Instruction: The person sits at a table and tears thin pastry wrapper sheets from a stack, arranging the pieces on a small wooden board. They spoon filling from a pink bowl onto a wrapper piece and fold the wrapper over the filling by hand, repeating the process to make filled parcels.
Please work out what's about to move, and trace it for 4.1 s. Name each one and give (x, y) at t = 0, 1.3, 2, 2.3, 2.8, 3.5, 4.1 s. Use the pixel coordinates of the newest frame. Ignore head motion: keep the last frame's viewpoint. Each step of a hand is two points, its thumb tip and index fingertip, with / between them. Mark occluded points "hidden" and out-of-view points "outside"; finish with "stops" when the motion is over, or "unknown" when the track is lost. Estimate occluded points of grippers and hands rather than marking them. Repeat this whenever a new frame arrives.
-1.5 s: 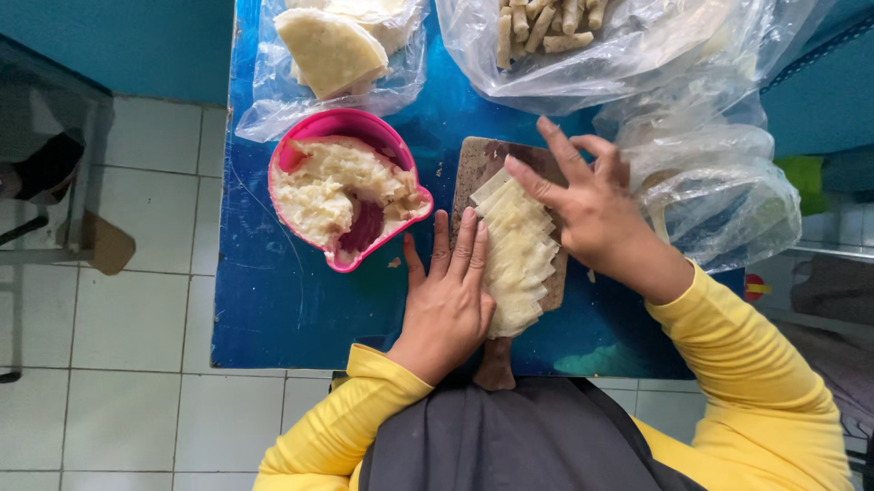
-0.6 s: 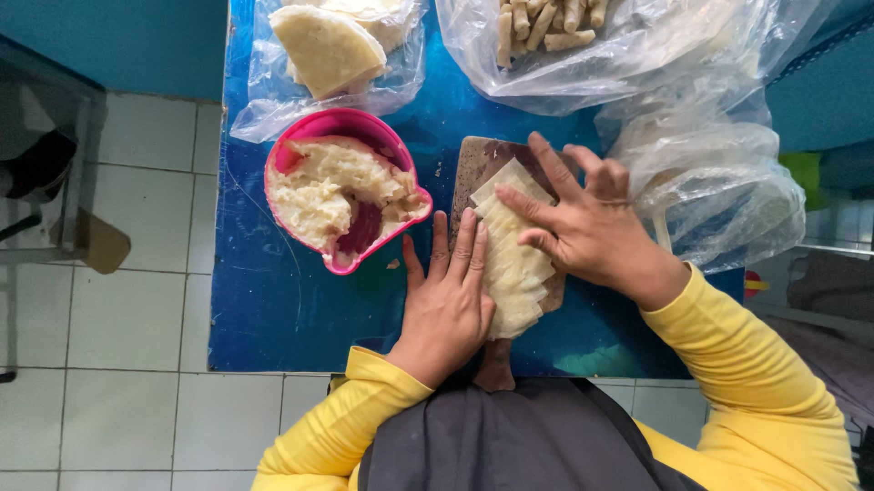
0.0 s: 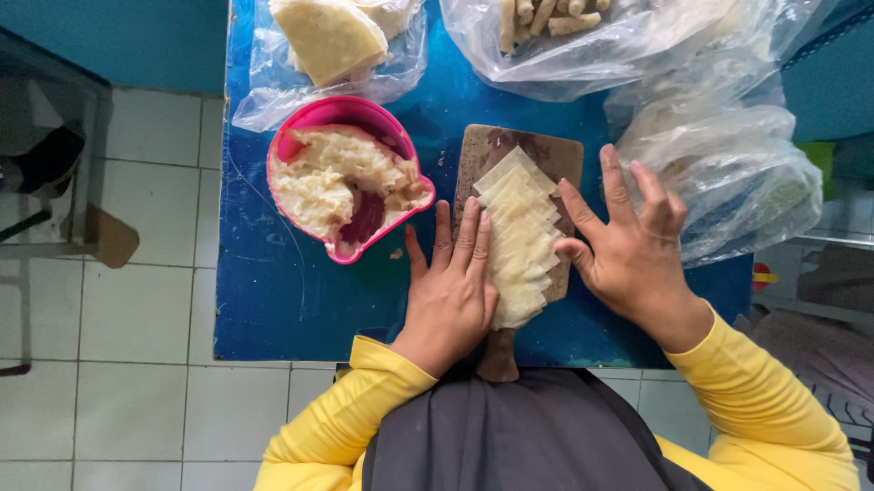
small cream plastic spoon: (671, 211) (671, 211) (739, 182) (735, 188) (719, 188) (709, 198) (735, 218)
clear plastic bag of brown filling: (724, 184) (724, 184) (716, 182) (671, 150) (670, 161) (662, 164) (693, 191)
left hand: (489, 283)/(483, 213) (484, 276)/(479, 221) (660, 188)/(617, 128) (629, 149)/(606, 78) (610, 137)/(636, 82) (610, 143)/(608, 82) (639, 178)/(615, 96)
right hand: (549, 246)/(548, 194) (704, 215)/(721, 214) (736, 161)/(735, 160) (743, 168)/(730, 170) (730, 167)/(718, 168) (717, 173)/(708, 176) (782, 203)/(759, 202)

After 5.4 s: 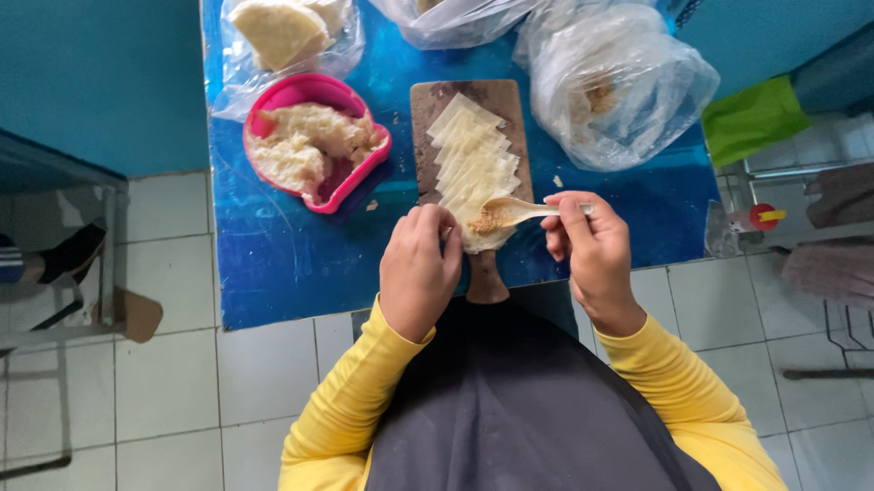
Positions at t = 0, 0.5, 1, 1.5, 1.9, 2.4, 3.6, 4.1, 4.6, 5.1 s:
small cream plastic spoon: (527, 210) (612, 106) (615, 115) stops
left hand: (457, 230)/(447, 225) (462, 228)/(447, 210) (462, 230)/(449, 214) (459, 231)/(448, 212) (478, 230)/(473, 207) (484, 233)/(479, 195) (476, 239)/(479, 229) (468, 224)/(465, 208) (467, 227)/(471, 222) (461, 222)/(472, 214)
right hand: (569, 202)/(553, 202) (636, 124)/(638, 111) (873, 294)/(864, 303) (752, 390)/(749, 397) (696, 220)/(701, 219) (508, 231)/(520, 234) (496, 227)/(498, 223) (493, 221)/(501, 209) (492, 225)/(488, 220) (496, 218)/(489, 214)

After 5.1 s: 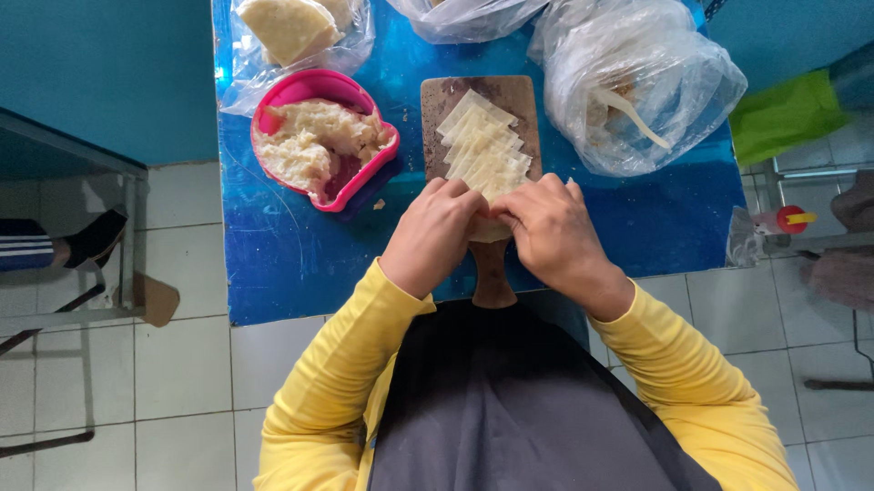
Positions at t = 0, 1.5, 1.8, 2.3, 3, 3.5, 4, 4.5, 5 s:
small cream plastic spoon: (634, 116) (634, 116) (634, 116) (634, 116) (622, 120) (621, 96) (656, 83) (644, 91) (630, 77)
clear plastic bag of brown filling: (640, 97) (640, 97) (640, 97) (640, 97) (640, 97) (640, 97) (613, 86) (613, 88) (632, 88)
thin pale pastry wrapper: (489, 214) (485, 190) (494, 179) (518, 217) hidden hidden hidden hidden hidden
left hand: (469, 223)/(480, 214) (466, 204)/(474, 188) (466, 212)/(468, 174) (502, 220)/(508, 204) (441, 44)/outside (443, 188)/(436, 142) (557, 147)/(554, 133) (553, 159)/(542, 149) (597, 105)/(580, 53)
right hand: (505, 220)/(497, 215) (502, 195)/(490, 189) (500, 180)/(502, 169) (540, 203)/(532, 186) (628, 141)/(645, 120) (606, 109)/(615, 85) (651, 66)/(661, 74) (657, 65)/(652, 71) (643, 67)/(645, 69)

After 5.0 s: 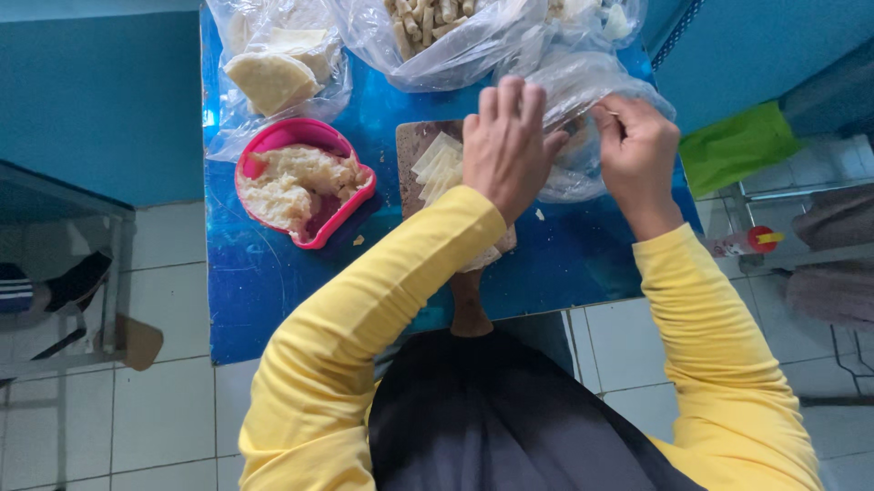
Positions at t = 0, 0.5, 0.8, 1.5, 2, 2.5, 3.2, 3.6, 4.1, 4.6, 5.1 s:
small cream plastic spoon: (587, 117) (603, 128) (614, 127) (606, 200) (511, 237) (496, 242) (497, 244) (498, 243) (495, 253) (615, 145) (585, 152)
left hand: (560, 143)/(540, 98) (525, 142)/(498, 60) (529, 142)/(503, 56) (434, 241)/(427, 235) (409, 313)/(395, 320) (427, 262)/(420, 251) (430, 253)/(427, 238) (440, 252)/(436, 243) (435, 249)/(432, 229) (430, 254)/(425, 244) (452, 250)/(453, 233)
right hand: (598, 108)/(601, 110) (617, 107)/(613, 112) (630, 111)/(622, 115) (652, 187)/(641, 190) (548, 223)/(534, 228) (520, 250)/(517, 242) (522, 251)/(516, 245) (529, 247)/(522, 242) (532, 248)/(522, 246) (626, 158)/(622, 141) (499, 259)/(506, 250)

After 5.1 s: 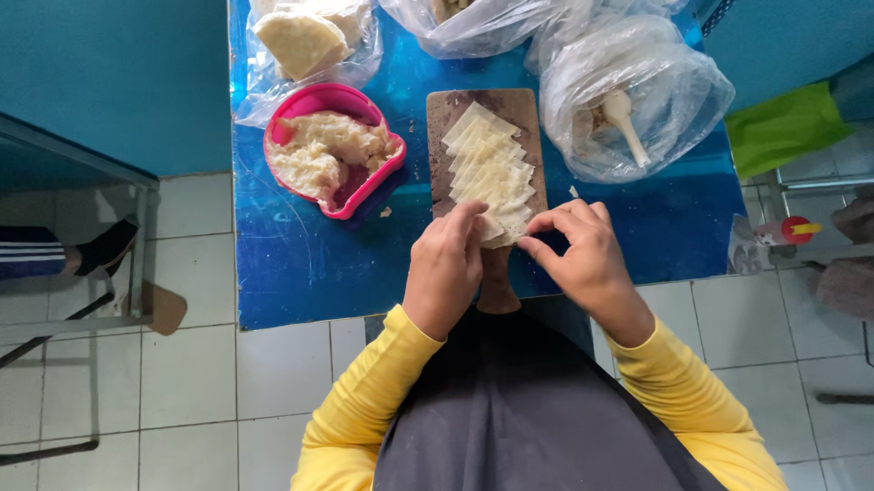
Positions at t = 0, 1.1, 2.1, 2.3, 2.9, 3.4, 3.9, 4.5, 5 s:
thin pale pastry wrapper: (500, 228) (502, 228) (490, 221) (488, 218) (494, 216) (491, 216) (490, 213) (493, 209) (490, 204)
left hand: (480, 225)/(482, 208) (482, 243)/(490, 229) (481, 211)/(475, 213) (480, 210)/(474, 214) (485, 217)/(482, 214) (474, 219)/(480, 214) (469, 221)/(478, 213) (470, 222)/(478, 213) (469, 215)/(478, 203)
right hand: (527, 237)/(535, 228) (523, 224)/(524, 211) (501, 237)/(503, 221) (500, 236)/(497, 222) (502, 215)/(503, 203) (509, 221)/(498, 214) (503, 216)/(497, 210) (506, 218)/(499, 212) (504, 207)/(497, 201)

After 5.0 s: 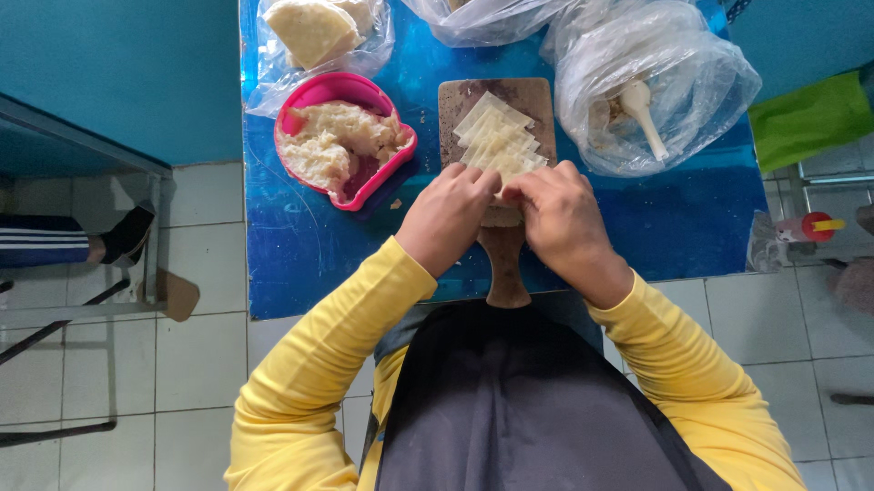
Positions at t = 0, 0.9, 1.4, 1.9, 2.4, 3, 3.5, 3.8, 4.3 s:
small cream plastic spoon: (645, 117) (645, 117) (645, 117) (645, 117) (645, 117) (640, 110) (633, 89) (626, 94) (653, 81)
clear plastic bag of brown filling: (654, 98) (654, 98) (654, 98) (654, 98) (654, 98) (654, 98) (654, 98) (641, 97) (626, 94)
thin pale pastry wrapper: (501, 196) (501, 179) (508, 171) (517, 189) hidden hidden hidden hidden hidden
left hand: (479, 208)/(490, 196) (478, 200)/(495, 169) (478, 206)/(478, 165) (509, 212)/(508, 169) (500, 36)/outside (466, 230)/(466, 179) (572, 142)/(545, 70) (579, 97)/(548, 7) (551, 122)/(564, 19)
right hand: (515, 200)/(509, 194) (515, 187)/(509, 180) (513, 173)/(517, 160) (541, 192)/(539, 170) (567, 212)/(563, 201) (636, 150)/(647, 125) (629, 88)/(633, 80) (647, 114)/(639, 101) (660, 78)/(656, 72)

